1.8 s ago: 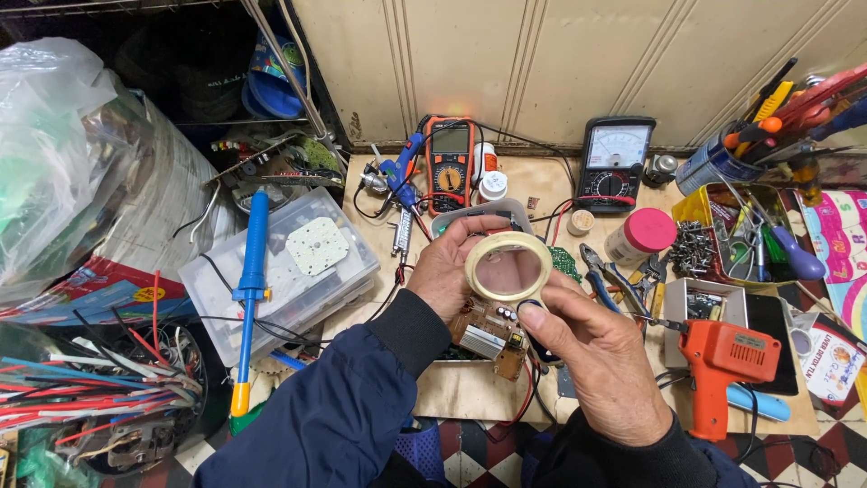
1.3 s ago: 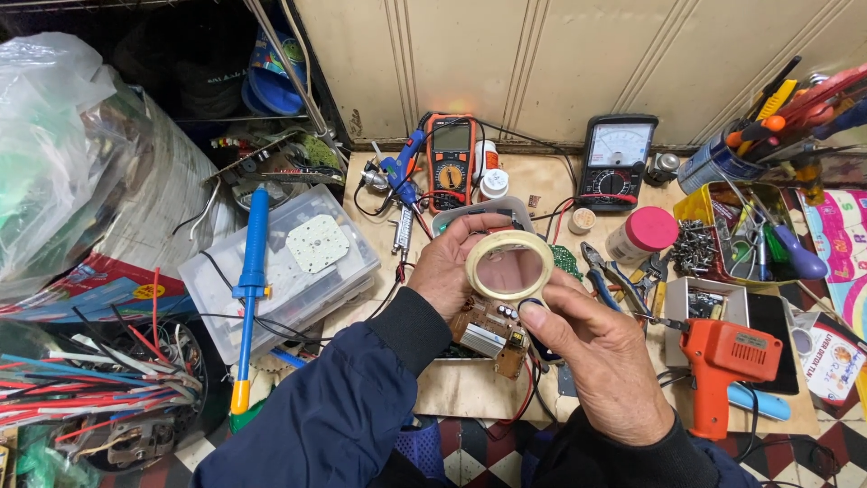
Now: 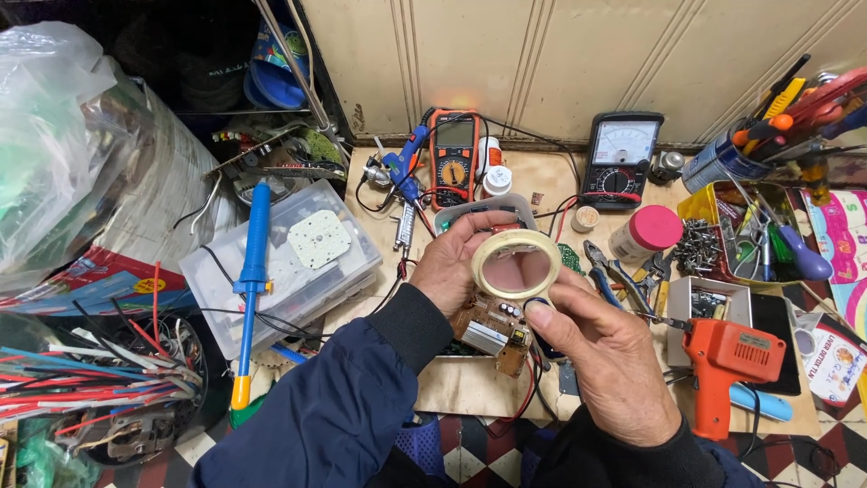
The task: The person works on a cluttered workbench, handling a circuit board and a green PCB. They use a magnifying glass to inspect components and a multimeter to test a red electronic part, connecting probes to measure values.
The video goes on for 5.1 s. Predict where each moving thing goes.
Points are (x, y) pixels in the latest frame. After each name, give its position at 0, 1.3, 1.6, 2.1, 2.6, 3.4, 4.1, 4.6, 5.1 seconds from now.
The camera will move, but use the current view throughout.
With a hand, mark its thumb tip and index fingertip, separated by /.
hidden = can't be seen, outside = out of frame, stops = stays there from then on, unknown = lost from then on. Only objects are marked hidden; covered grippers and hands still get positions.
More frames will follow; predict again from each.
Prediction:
cream and navy magnifying glass: (523, 289) (637, 254) (664, 238) (614, 252) (594, 254) (600, 242) (623, 246) stops
red film capacitor: (515, 268) (499, 240) (476, 231) (453, 222) (456, 219) (450, 224) hidden hidden hidden
left hand: (515, 263)/(512, 221) (498, 263)/(503, 223) (438, 210)/(438, 199) (450, 228)/(456, 212) (454, 232)/(457, 211) (449, 232)/(453, 216) (447, 231)/(452, 216) (442, 252)/(443, 255) (454, 267)/(446, 249)
right hand: (530, 313)/(513, 288) (634, 268)/(618, 243) (666, 248)/(633, 224) (622, 254)/(597, 246) (599, 267)/(580, 258) (600, 255)/(581, 244) (625, 261)/(603, 253) (627, 259)/(603, 254) (629, 258)/(610, 259)

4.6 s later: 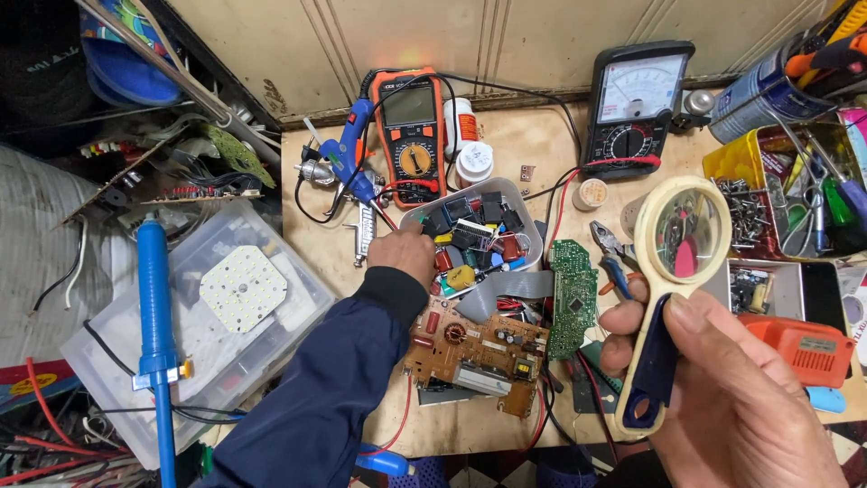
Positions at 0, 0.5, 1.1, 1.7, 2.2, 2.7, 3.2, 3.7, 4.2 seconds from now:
cream and navy magnifying glass: (669, 291) (673, 293) (674, 290) (680, 279) (651, 292) (630, 293) (593, 299) (495, 361) (493, 364)
red film capacitor: (442, 260) (442, 260) hidden hidden (451, 249) (456, 246) (444, 259) (467, 301) (472, 304)
left hand: (416, 255)/(419, 257) (433, 272)/(420, 253) (448, 263)/(432, 257) (440, 262)/(430, 251) (457, 272)/(448, 242) (452, 270)/(457, 227) (448, 285)/(454, 230) (453, 296)/(470, 241) (465, 291)/(478, 241)
right hand: (678, 312)/(635, 290) (682, 310)/(647, 302) (680, 307)/(652, 306) (684, 291)/(658, 295) (656, 310)/(633, 300) (632, 310)/(610, 308) (594, 315)/(568, 315) (502, 383)/(467, 346) (498, 388)/(463, 353)

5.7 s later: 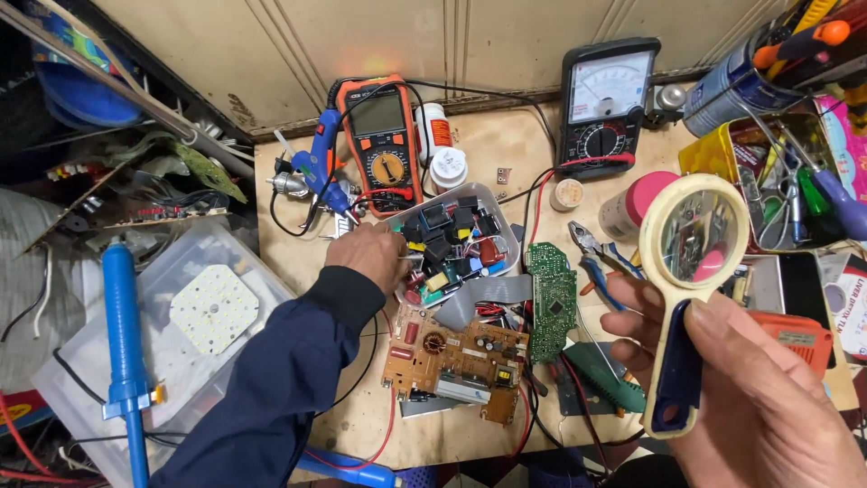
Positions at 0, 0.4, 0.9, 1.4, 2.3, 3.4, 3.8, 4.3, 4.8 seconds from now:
cream and navy magnifying glass: (685, 294) (668, 300) (682, 301) (686, 299) (686, 305) (697, 306) (695, 302) (692, 303) (674, 297)
left hand: (409, 266)/(395, 257) (466, 234)/(472, 211) (445, 257)/(423, 256) (455, 236)/(451, 235) (449, 236)/(448, 212) (479, 243)/(461, 228) (473, 243)/(465, 230) (484, 244)/(465, 223) (431, 249)/(430, 228)
right hand: (696, 316)/(642, 287) (691, 295)/(632, 272) (703, 290)/(640, 266) (706, 284)/(645, 263) (692, 290)/(638, 271) (702, 297)/(655, 284) (698, 296)/(653, 284) (690, 292)/(648, 283) (682, 326)/(641, 308)

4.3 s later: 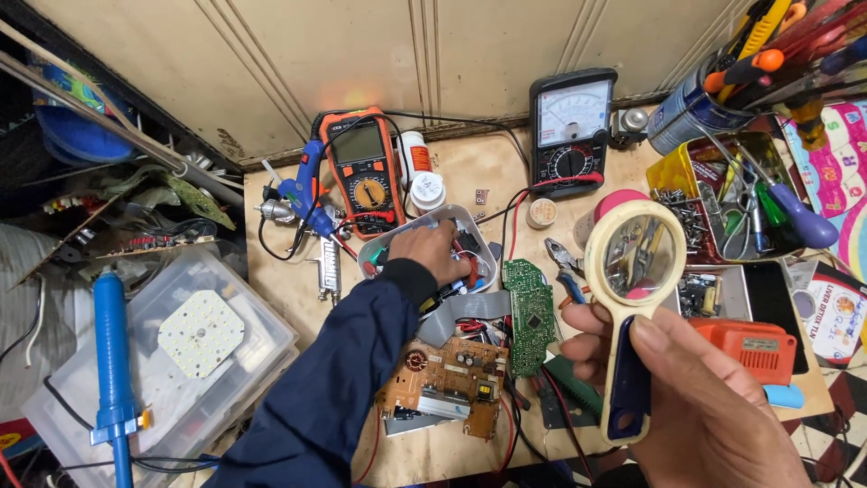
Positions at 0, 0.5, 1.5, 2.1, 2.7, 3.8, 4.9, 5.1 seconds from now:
cream and navy magnifying glass: (631, 310) (624, 306) (619, 302) (484, 352) (482, 377) (423, 420) (389, 455) (391, 446)
red film capacitor: hidden (435, 258) (441, 238) (343, 308) (373, 318) (390, 321) (392, 344) (392, 343)
small blue box capacitor: hidden (407, 235) hidden (370, 296) (402, 301) (427, 319) hidden hidden
left hand: (465, 261)/(447, 240) (412, 267)/(412, 246) (450, 248)/(444, 241) (327, 322)/(345, 285) (357, 353)/(362, 290) (363, 360)/(366, 278) (381, 378)/(378, 283) (377, 375)/(376, 280)
right hand: (628, 301)/(594, 294) (630, 333)/(596, 317) (625, 326)/(592, 305) (480, 371)/(463, 347) (469, 390)/(454, 360) (426, 449)/(394, 390) outside/(366, 437) (392, 480)/(374, 434)

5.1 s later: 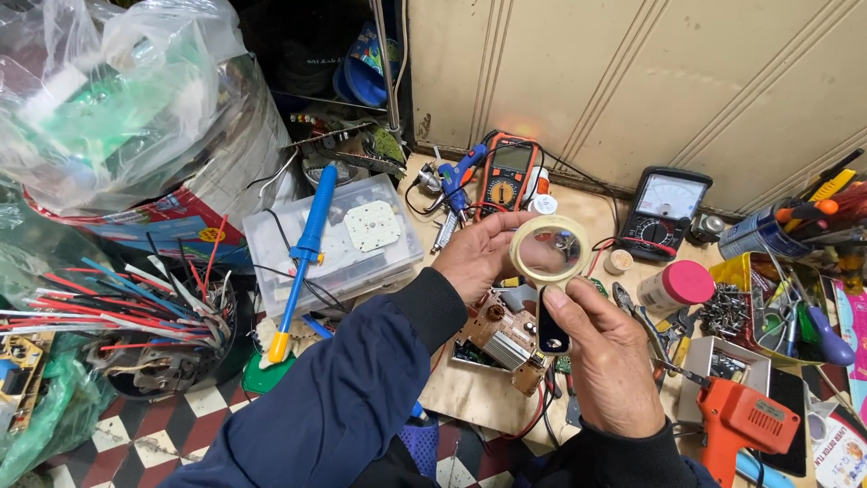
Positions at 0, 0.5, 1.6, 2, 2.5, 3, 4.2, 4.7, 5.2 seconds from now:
cream and navy magnifying glass: (550, 281) (547, 281) (545, 281) (545, 281) (545, 282) (696, 274) (692, 285) stops
red film capacitor: (542, 252) (545, 253) (544, 254) (544, 254) (543, 255) (502, 224) (446, 236) (412, 250) (420, 263)
left hand: (539, 255)/(538, 219) (538, 259)/(540, 220) (538, 258)/(539, 219) (537, 258)/(540, 220) (537, 257)/(539, 220) (498, 229)/(491, 216) (445, 251)/(445, 226) (415, 257)/(416, 232) (415, 260)/(423, 242)
right hand: (548, 294)/(536, 277) (545, 296)/(534, 290) (543, 296)/(554, 320) (544, 297)/(539, 308) (542, 297)/(545, 314) (701, 275)/(692, 278) (628, 323)/(622, 306) (541, 300)/(535, 309) (541, 303)/(542, 289)

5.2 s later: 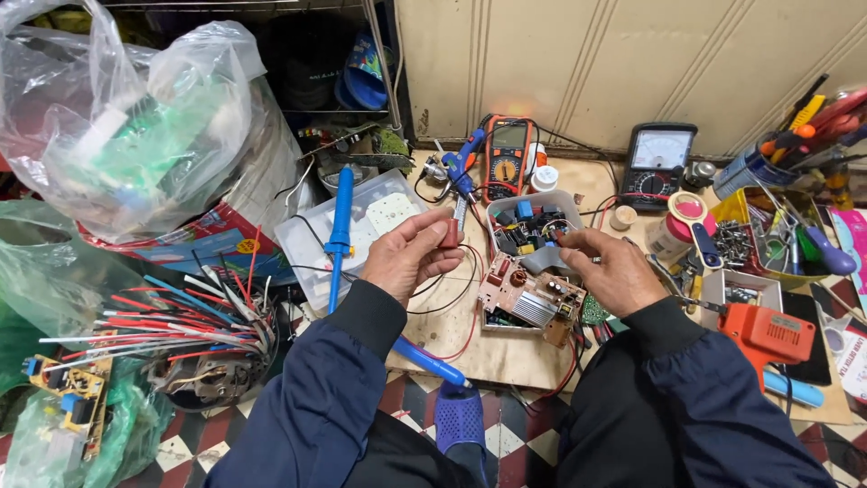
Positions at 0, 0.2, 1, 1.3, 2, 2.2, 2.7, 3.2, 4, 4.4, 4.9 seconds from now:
red film capacitor: (448, 232) (451, 231) (393, 202) (345, 216) (362, 206) (390, 205) (416, 212) (415, 214) (407, 211) (356, 197) (250, 239)
left hand: (445, 228)/(447, 214) (450, 237)/(448, 210) (398, 196)/(386, 186) (341, 197)/(340, 194) (353, 187)/(363, 191) (378, 183)/(387, 186) (409, 187)/(421, 192) (408, 189)/(420, 194) (400, 186)/(412, 190) (348, 180)/(356, 180) (235, 218)/(239, 219)
right hand: (562, 251)/(560, 241) (568, 255)/(566, 245) (585, 260)/(582, 252) (570, 261)/(566, 253) (541, 207)/(541, 216) (519, 179)/(521, 184) (509, 167)/(515, 174) (510, 168)/(516, 174) (508, 172)/(513, 172) (508, 160)/(512, 164) (456, 337)/(450, 319)

